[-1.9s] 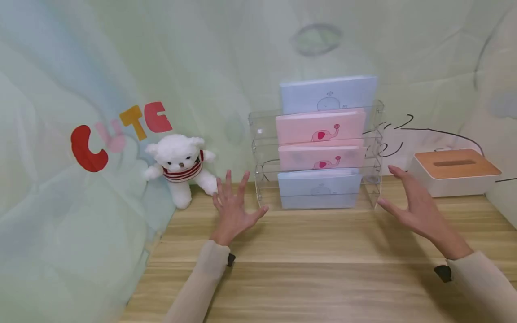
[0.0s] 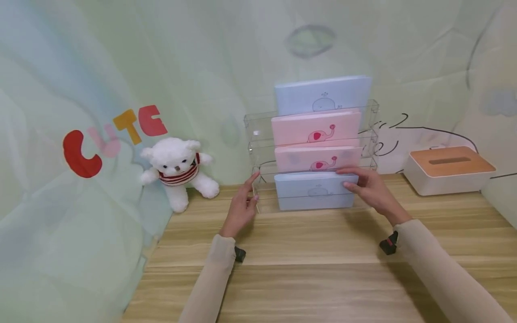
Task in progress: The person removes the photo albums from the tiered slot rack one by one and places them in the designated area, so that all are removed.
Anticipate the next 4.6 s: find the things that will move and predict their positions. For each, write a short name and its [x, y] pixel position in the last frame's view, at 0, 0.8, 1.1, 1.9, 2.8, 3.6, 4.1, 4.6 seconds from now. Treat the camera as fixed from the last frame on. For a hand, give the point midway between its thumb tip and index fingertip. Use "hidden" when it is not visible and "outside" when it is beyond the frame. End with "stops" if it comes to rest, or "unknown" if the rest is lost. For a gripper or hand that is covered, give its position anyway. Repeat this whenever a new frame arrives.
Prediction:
blue whale photo album: [316, 191] [316, 187] [316, 179] [312, 206] [306, 234] stops
right hand: [328, 178] [333, 170] [334, 162] [330, 183] [313, 207] [328, 204] [338, 187] [346, 165]

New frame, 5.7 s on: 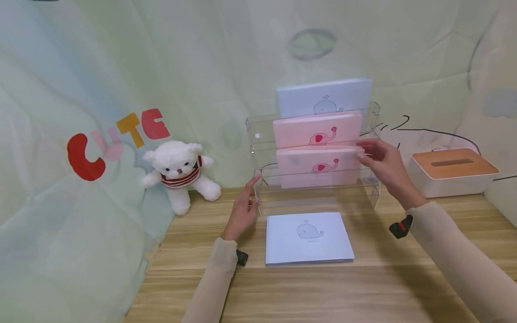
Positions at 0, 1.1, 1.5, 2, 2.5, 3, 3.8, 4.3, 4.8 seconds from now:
pink elephant photo album: [320, 167] [321, 165] [328, 149] [337, 156] [354, 178] [374, 196] [393, 217] [400, 224] [394, 227]
right hand: [345, 148] [336, 147] [349, 129] [361, 135] [378, 158] [396, 174] [410, 184] [413, 192] [400, 196]

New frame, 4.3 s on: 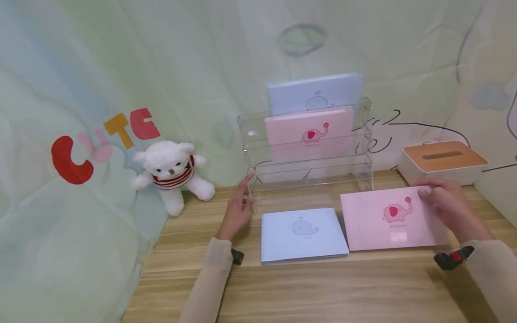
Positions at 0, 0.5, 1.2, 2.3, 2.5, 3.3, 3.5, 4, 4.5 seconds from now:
pink elephant photo album: [393, 218] [387, 221] [385, 223] stops
right hand: [405, 186] [392, 191] [388, 190] [355, 136] [349, 130] [338, 117] [333, 114] [321, 115] [325, 107]

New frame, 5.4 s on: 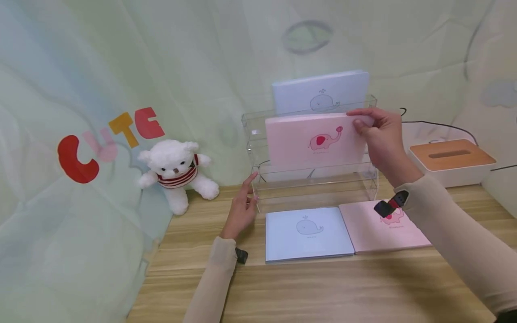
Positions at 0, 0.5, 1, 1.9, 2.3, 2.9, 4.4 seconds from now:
pink elephant photo album: [318, 143] [322, 189] [318, 237] [320, 288] [318, 292] stops
right hand: [339, 116] [343, 165] [338, 208] [328, 253] [326, 257] [337, 249] [356, 96]

